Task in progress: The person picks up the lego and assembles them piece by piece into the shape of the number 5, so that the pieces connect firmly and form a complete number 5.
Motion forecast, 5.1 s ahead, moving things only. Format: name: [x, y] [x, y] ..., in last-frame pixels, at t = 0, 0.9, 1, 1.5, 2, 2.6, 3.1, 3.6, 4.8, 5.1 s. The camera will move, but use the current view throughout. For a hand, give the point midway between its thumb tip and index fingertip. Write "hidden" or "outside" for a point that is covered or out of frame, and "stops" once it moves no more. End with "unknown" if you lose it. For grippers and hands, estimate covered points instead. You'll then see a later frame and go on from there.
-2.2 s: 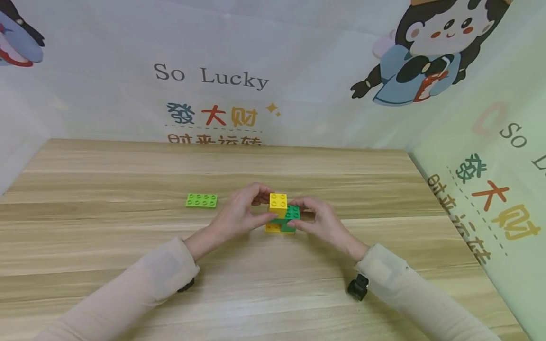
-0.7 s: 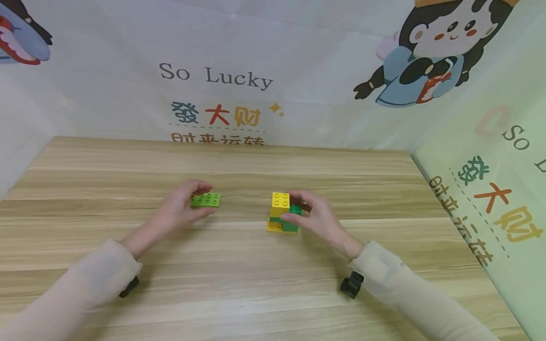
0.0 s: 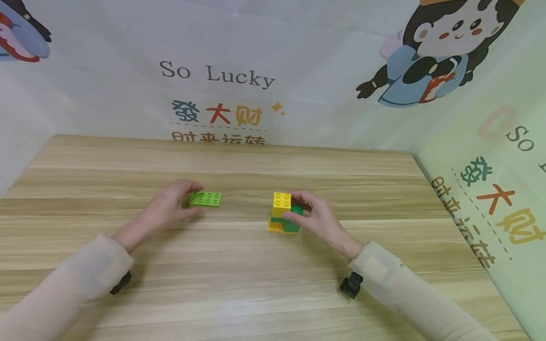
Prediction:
lime green flat lego plate: [206, 199] [206, 199] [207, 199] [229, 184] [271, 183] [292, 192] [292, 194] stops
left hand: [202, 197] [204, 197] [205, 197] [224, 187] [263, 185] [283, 193] [284, 195] stops

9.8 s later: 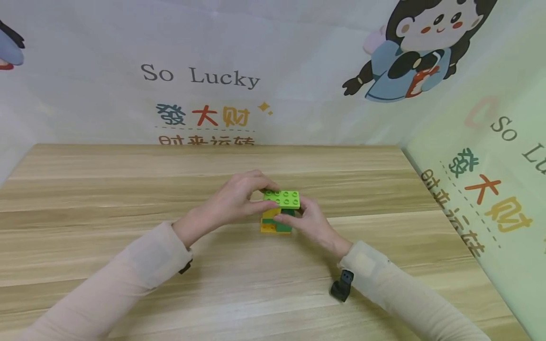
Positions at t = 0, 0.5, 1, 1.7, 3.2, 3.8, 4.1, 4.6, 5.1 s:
lime green flat lego plate: [282, 199] [282, 198] [282, 198] [282, 198] [282, 194] [281, 182] [281, 178] [280, 174] [279, 172]
yellow and green lego assembly: [277, 219] [278, 218] [278, 218] [278, 218] [278, 216] [278, 210] [278, 207] [278, 203] [278, 200]
left hand: [272, 197] [268, 192] [254, 196] [254, 198] [260, 205] [261, 199] [260, 196] [261, 192] [261, 190]
right hand: [269, 206] [277, 207] [288, 206] [287, 213] [283, 213] [282, 207] [282, 203] stops

